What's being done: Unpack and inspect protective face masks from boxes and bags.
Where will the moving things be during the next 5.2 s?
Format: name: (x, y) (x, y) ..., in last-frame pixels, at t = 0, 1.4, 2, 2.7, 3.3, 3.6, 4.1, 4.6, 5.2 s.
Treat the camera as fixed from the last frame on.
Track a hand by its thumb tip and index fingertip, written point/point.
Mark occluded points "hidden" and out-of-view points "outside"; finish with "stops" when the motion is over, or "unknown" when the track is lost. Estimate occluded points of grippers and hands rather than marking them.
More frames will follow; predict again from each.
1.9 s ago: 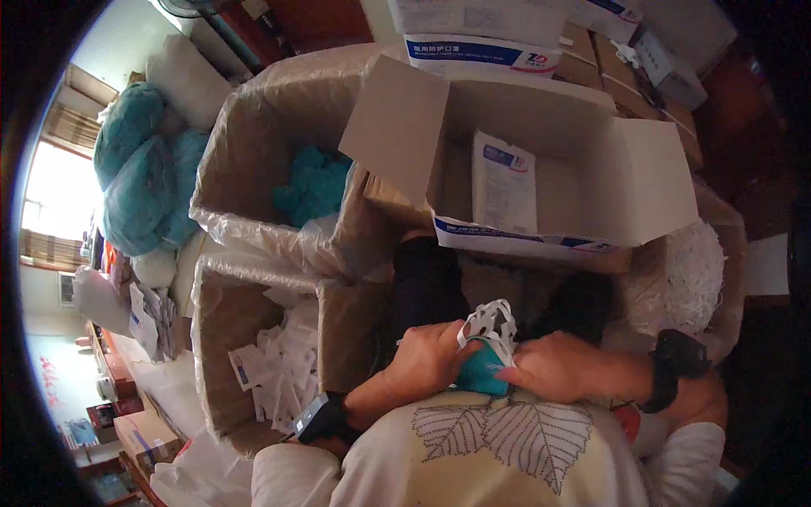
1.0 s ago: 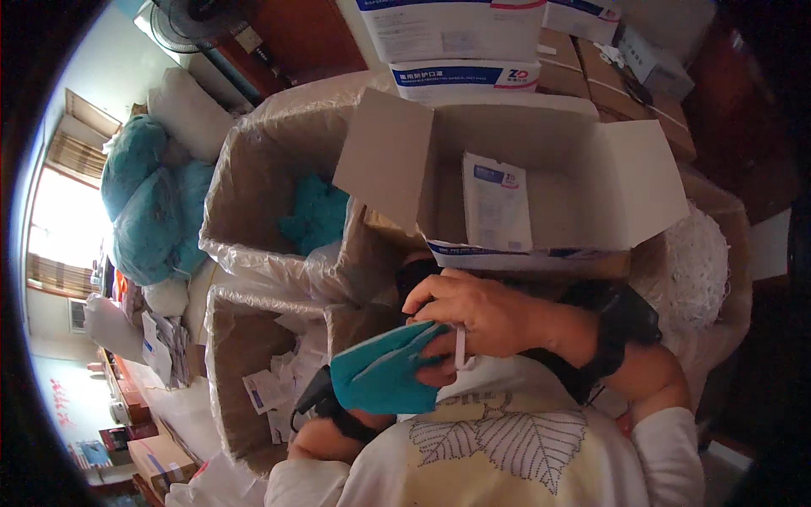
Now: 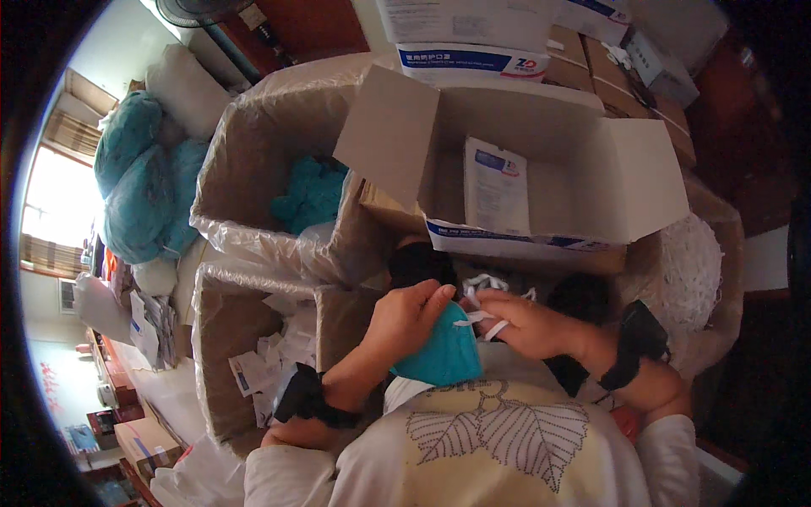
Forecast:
teal folded face masks: (441, 349) (279, 174) hidden hidden hidden hidden hidden hidden hidden
bunch of white elastic straps: (488, 294) (676, 290) hidden hidden hidden hidden hidden hidden hidden
stack of white mask packets: (497, 188) (497, 188) (497, 188) (600, 126) (456, 236) (425, 252) (444, 317) (430, 323) (450, 344)
stack of teal face masks with white straps: hidden hidden hidden (585, 129) (431, 260) (433, 285) hidden hidden hidden
left hand: (447, 289)/(432, 303) (245, 185)/(254, 185) (401, 211)/(404, 192) (425, 251)/(431, 235) (414, 270)/(399, 228) (403, 291)/(380, 257) (431, 325)/(424, 273) (424, 298)/(425, 288) (447, 319)/(444, 309)
right hand: (483, 325)/(473, 312) (687, 273)/(682, 272) (550, 172)/(526, 150) (649, 146)/(645, 119) (557, 281)/(528, 240) (498, 315)/(486, 283) (505, 337)/(480, 313) (499, 347)/(476, 327) (481, 317)/(491, 305)

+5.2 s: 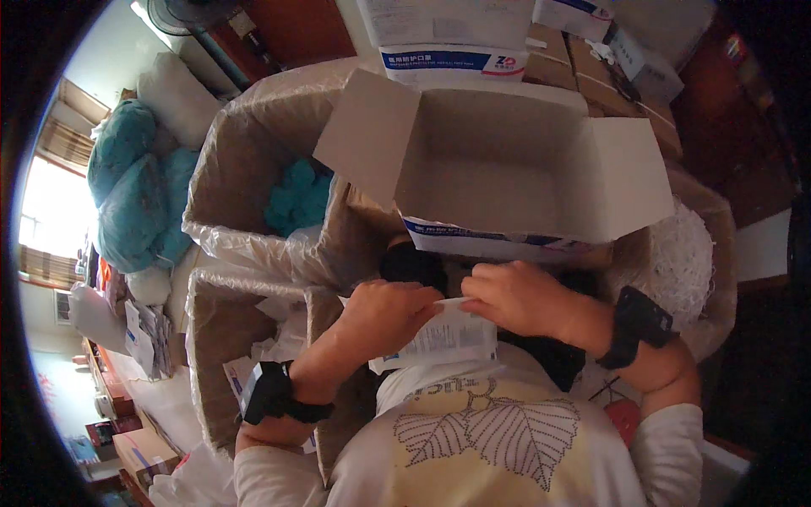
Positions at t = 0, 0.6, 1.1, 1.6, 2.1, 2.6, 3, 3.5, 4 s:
stack of white mask packets: (437, 336) (438, 359) (442, 346) (419, 351) (440, 341) (443, 345) (417, 343) (435, 320) (435, 335)
stack of teal face masks with white straps: hidden hidden hidden (437, 324) (455, 328) (457, 333) (427, 316) (430, 304) (432, 316)
left hand: (434, 312)/(431, 302) (433, 310)/(432, 329) (443, 303)/(439, 303) (416, 300)/(423, 310) (426, 297)/(422, 294) (437, 305)/(436, 299) (408, 289)/(412, 296) (395, 283)/(393, 278) (400, 312)/(400, 304)
right hand: (467, 308)/(477, 296) (446, 324)/(460, 314) (453, 308)/(467, 300) (466, 357)/(485, 348) (465, 305)/(469, 289) (455, 306)/(464, 301) (468, 355)/(469, 342) (500, 319)/(511, 307) (455, 323)/(460, 309)

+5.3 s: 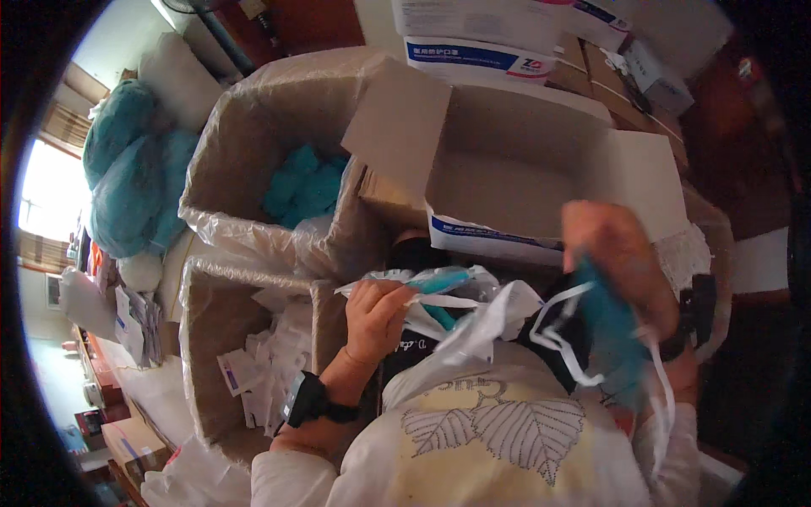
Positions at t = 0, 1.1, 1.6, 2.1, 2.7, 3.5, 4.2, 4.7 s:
stack of white mask packets: (450, 314) (432, 333) (429, 328) (431, 291) (431, 284) (433, 282) (434, 295) (358, 311)
stack of teal face masks with white straps: (611, 330) (504, 359) (498, 357) (630, 300) (463, 357) (458, 356) (478, 357) (516, 199)
left hand: (406, 301)/(410, 290) (421, 315)/(429, 305) (420, 309)/(426, 300) (382, 275)/(381, 265) (413, 286)/(414, 278) (399, 282)/(401, 280) (419, 294)/(420, 285) (302, 301)/(309, 303)
right hand: (588, 243)/(577, 255) (461, 318)/(468, 309) (464, 311)/(464, 304) (574, 225)/(552, 216) (445, 298)/(444, 288) (446, 298)/(443, 287) (448, 307)/(439, 297) (551, 207)/(532, 200)

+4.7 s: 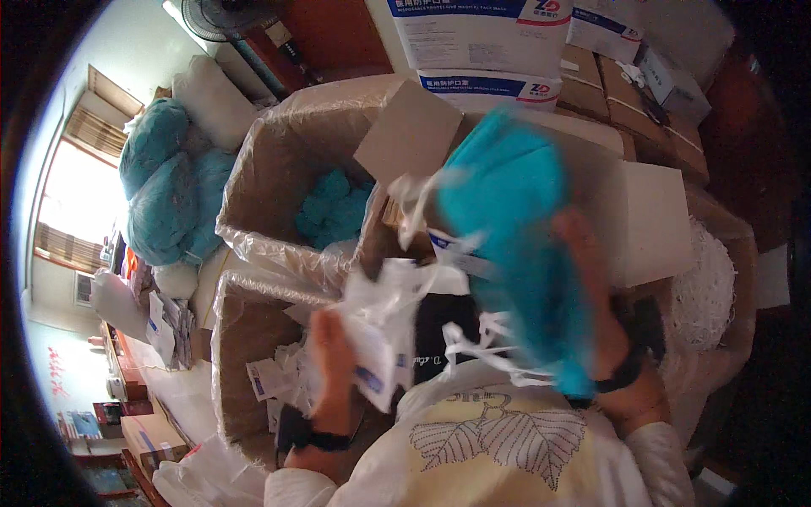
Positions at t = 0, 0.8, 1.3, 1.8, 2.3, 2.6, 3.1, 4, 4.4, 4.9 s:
stack of white mask packets: (380, 327) (297, 359) stops
stack of teal face masks with white straps: (520, 228) (521, 307) (528, 273) (520, 247) (502, 228) (502, 166) (617, 66) (618, 48) (612, 53) (365, 296)
left hand: (328, 314)/(335, 316) (460, 256)/(485, 225) (429, 248)/(490, 227) (449, 251)/(477, 227) (472, 242)/(471, 213) (429, 175)/(449, 131) (532, 232)/(547, 227) (550, 276)/(545, 293) (504, 279)/(501, 282) (396, 288)/(452, 299)
right hand: (552, 236)/(536, 228) (572, 251)/(569, 228) (573, 200)/(576, 206) (563, 161)/(562, 160) (551, 159)/(554, 145) (561, 209)/(529, 147) (683, 114)/(649, 76) (665, 73)/(634, 60) (659, 79)/(634, 68) (438, 298)/(421, 329)

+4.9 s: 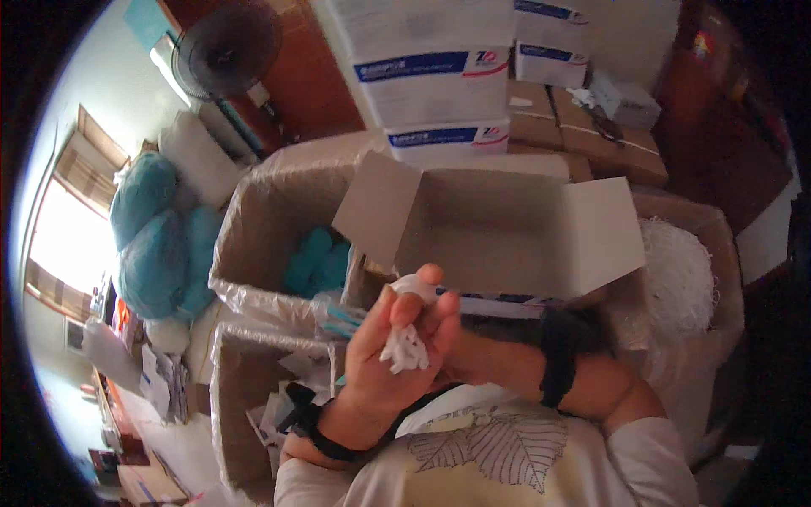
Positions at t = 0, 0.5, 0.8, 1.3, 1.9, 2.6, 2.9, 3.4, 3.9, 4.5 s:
stack of teal face masks with white straps: (348, 323) (405, 317) (413, 316) (421, 308) (440, 318) (399, 310) (431, 308) (434, 320) (430, 330) (428, 302)
left hand: (370, 305)/(412, 307) (409, 329)/(433, 318) (417, 331)/(439, 320) (425, 323)/(448, 317) (410, 324)/(423, 323) (390, 312)/(402, 315) (408, 311)/(423, 320) (386, 308)/(396, 320) (361, 305)/(371, 311) (376, 305)/(388, 308)
right hand: (413, 324)/(402, 355) (420, 359)/(419, 331) (437, 336)/(429, 351) (442, 331)/(431, 343) (451, 355)/(456, 366) (429, 343)/(430, 352) (418, 332)/(420, 332) (434, 347)/(436, 343) (458, 378)/(470, 390) (405, 336)/(413, 334)

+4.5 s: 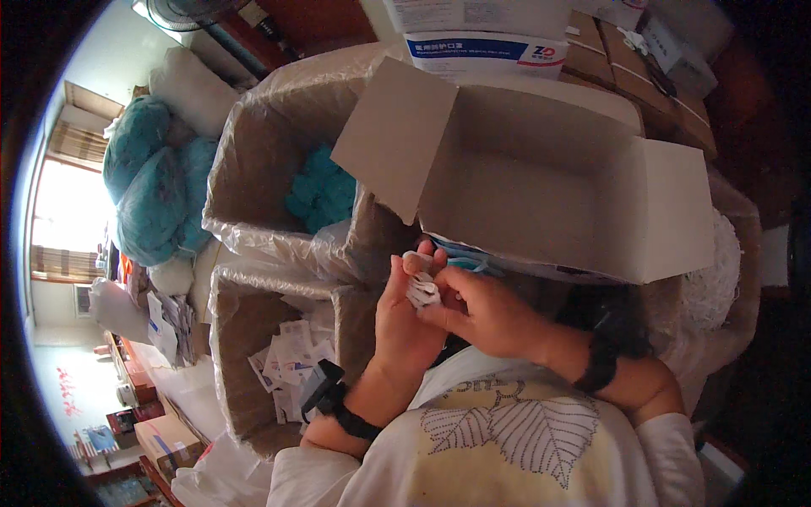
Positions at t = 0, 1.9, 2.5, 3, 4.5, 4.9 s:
stack of teal face masks with white straps: (463, 262) (477, 330) (472, 336) (465, 336) (445, 277) (485, 301)
left hand: (394, 259)/(410, 266) (431, 318)/(428, 370) (450, 346)/(465, 395) (471, 343)/(483, 383) (408, 275)/(443, 260) (381, 272)/(397, 313)
right hand: (431, 308)/(440, 301) (497, 414)/(510, 407) (521, 426)/(530, 419) (529, 421)/(539, 410) (432, 310)/(425, 320) (457, 364)/(464, 374)

